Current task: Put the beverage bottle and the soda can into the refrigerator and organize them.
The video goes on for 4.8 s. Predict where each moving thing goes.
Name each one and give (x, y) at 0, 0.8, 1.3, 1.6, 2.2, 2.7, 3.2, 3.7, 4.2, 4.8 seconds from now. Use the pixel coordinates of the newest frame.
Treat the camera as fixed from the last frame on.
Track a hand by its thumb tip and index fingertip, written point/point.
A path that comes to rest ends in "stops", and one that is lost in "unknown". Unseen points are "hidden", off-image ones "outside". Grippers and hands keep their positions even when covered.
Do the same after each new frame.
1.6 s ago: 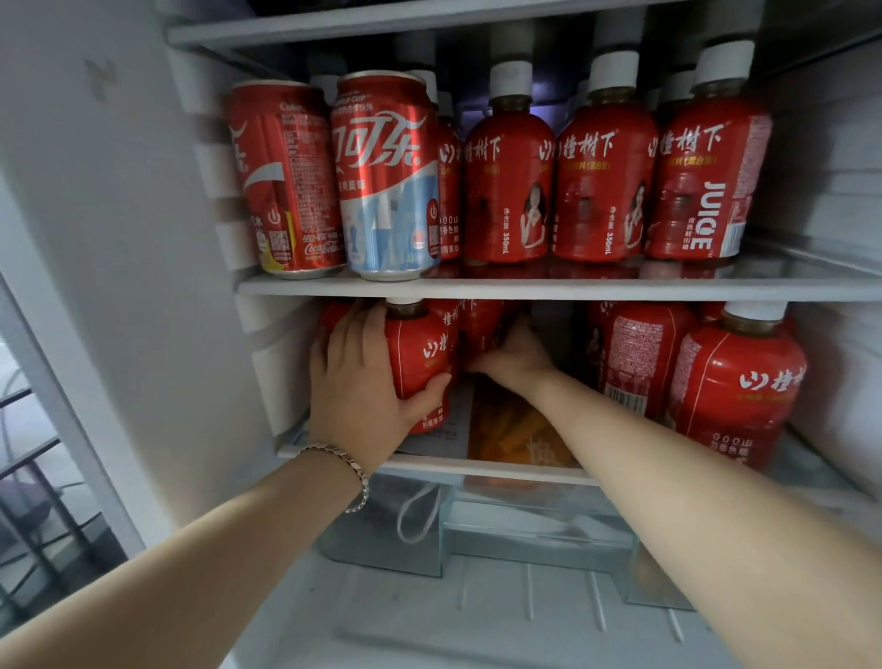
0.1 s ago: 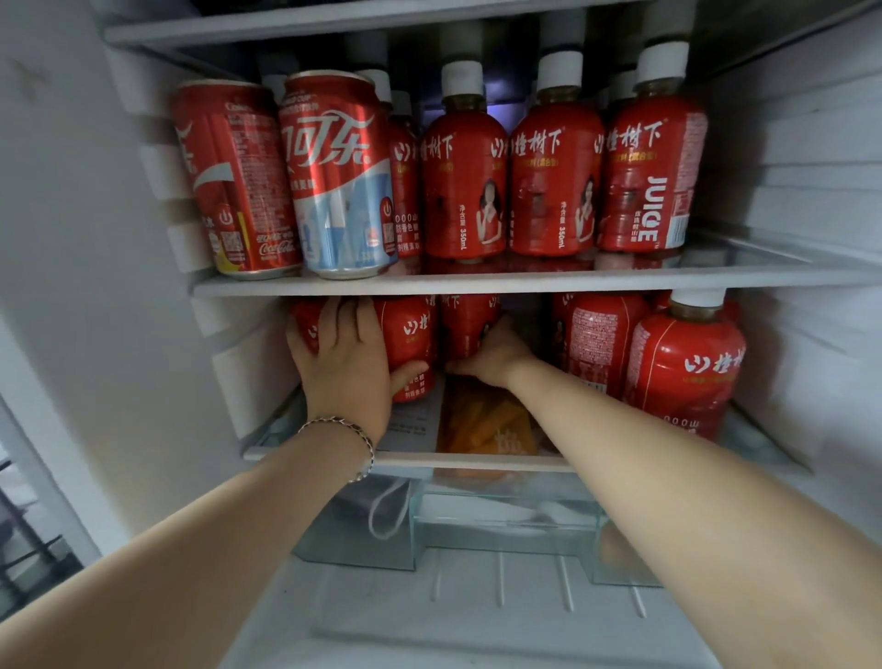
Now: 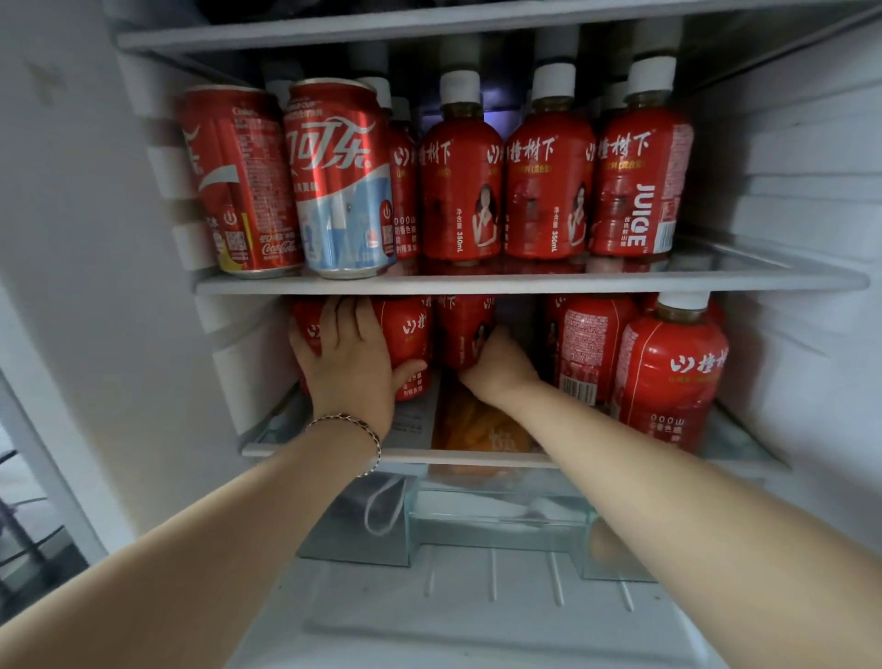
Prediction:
red juice bottle with white cap: (670, 375) (535, 369) (460, 347) (479, 344) stops
red juice bottle with white cap: (591, 348) (591, 348) (591, 348) (591, 348) (552, 344) (545, 348) (516, 382) (340, 356) stops
red juice bottle with white cap: hidden (678, 350) (678, 350) (684, 338) (615, 348) (613, 358) (604, 381) (435, 377) (426, 368) (424, 366)
red juice bottle with white cap: hidden hidden hidden hidden hidden hidden hidden (589, 330) (544, 321) (532, 328)
left hand: (417, 361)/(353, 297) (417, 356)/(356, 292) (413, 357)/(361, 295) (474, 400)/(490, 358) (554, 393)/(558, 344) (570, 308)/(534, 303) (559, 357)/(489, 311) (456, 368)/(377, 303) (456, 372)/(378, 333) (452, 365)/(370, 329)
right hand: (451, 368)/(473, 334) (481, 386)/(546, 341) (468, 377)/(506, 316) (627, 353)/(726, 334) (602, 387)/(624, 333) (568, 380)/(622, 333) (546, 424)/(574, 363) (538, 375)/(578, 321) (504, 350)/(570, 310) (505, 363)/(531, 314)

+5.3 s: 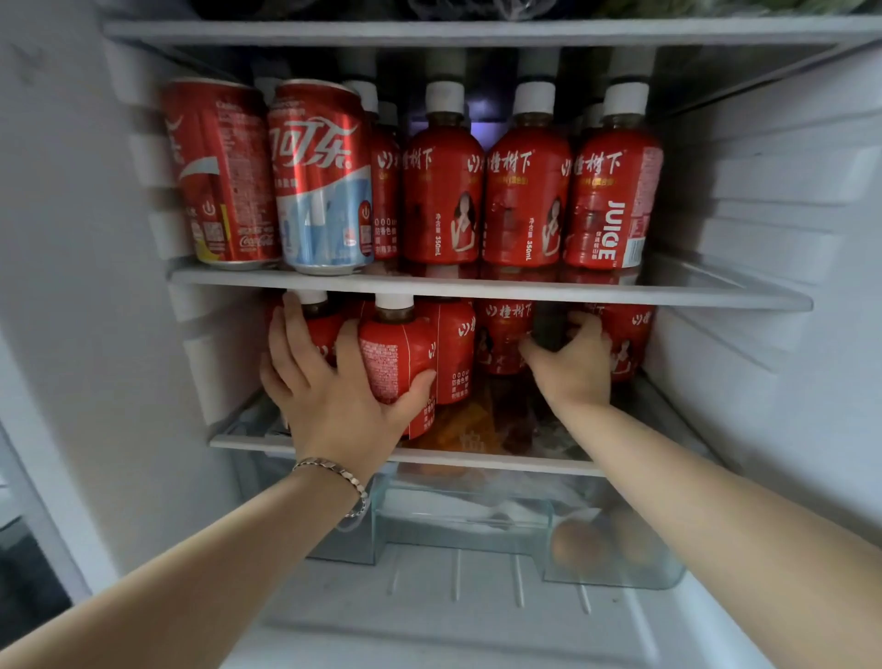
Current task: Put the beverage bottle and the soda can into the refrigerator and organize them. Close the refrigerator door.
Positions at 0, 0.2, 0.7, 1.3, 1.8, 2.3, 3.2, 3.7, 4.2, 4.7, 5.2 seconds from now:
red juice bottle with white cap: (317, 349) (317, 350) (317, 345) (318, 347) (317, 348) (315, 349) (461, 383) (513, 354) stops
red juice bottle with white cap: (397, 366) (397, 367) (396, 367) (397, 369) (396, 370) (397, 369) (555, 379) (579, 354) stops
red juice bottle with white cap: (624, 339) (611, 332) (562, 336) (564, 340) (562, 338) (564, 335) hidden hidden hidden hidden hidden
left hand: (425, 370)/(347, 330) (426, 371)/(350, 332) (421, 374)/(346, 329) (422, 372)/(344, 328) (423, 374)/(347, 330) (423, 376)/(349, 328) (499, 395)/(442, 330) (514, 418)/(492, 335) (485, 364)/(490, 362) (567, 660)/(535, 629) unknown
right hand: (519, 334)/(569, 310) (575, 325)/(657, 315) (525, 335)/(600, 300) (526, 358)/(535, 320) (526, 374)/(573, 311) (491, 353)/(604, 307) (502, 379)/(581, 321) (546, 357)/(631, 304) (548, 421)/(597, 387) outside unknown

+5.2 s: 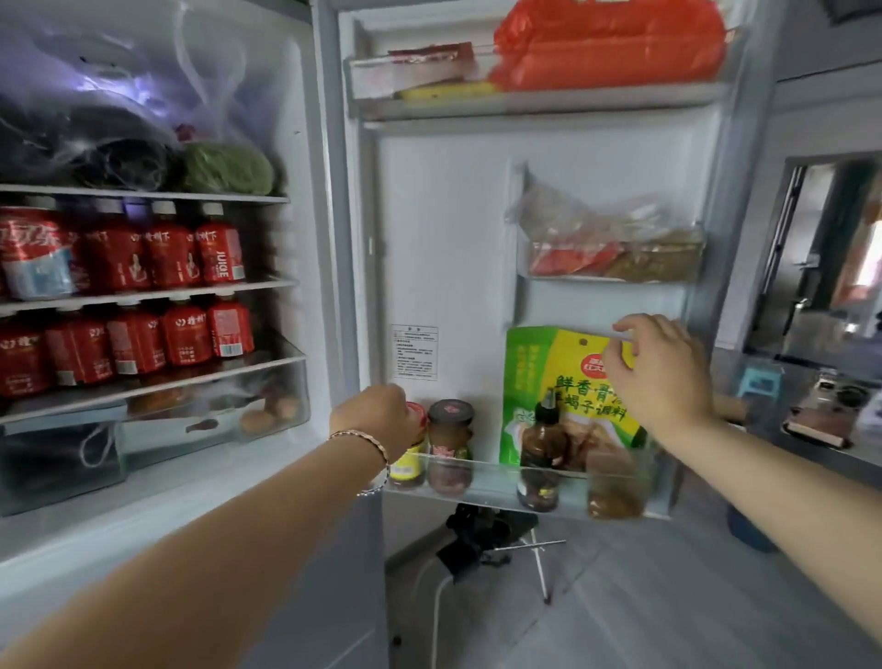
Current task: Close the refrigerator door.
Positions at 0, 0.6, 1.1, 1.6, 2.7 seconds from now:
grey refrigerator door: (544, 269) (481, 273) (477, 290) (455, 334) (181, 276)
left hand: (403, 403)/(395, 421) (489, 437)/(478, 454) (470, 451)/(472, 478) (293, 544)/(289, 585) outside
right hand: (617, 341)/(619, 333) (652, 342)/(717, 329) (734, 340)/(728, 350) (723, 501)/(734, 474) outside

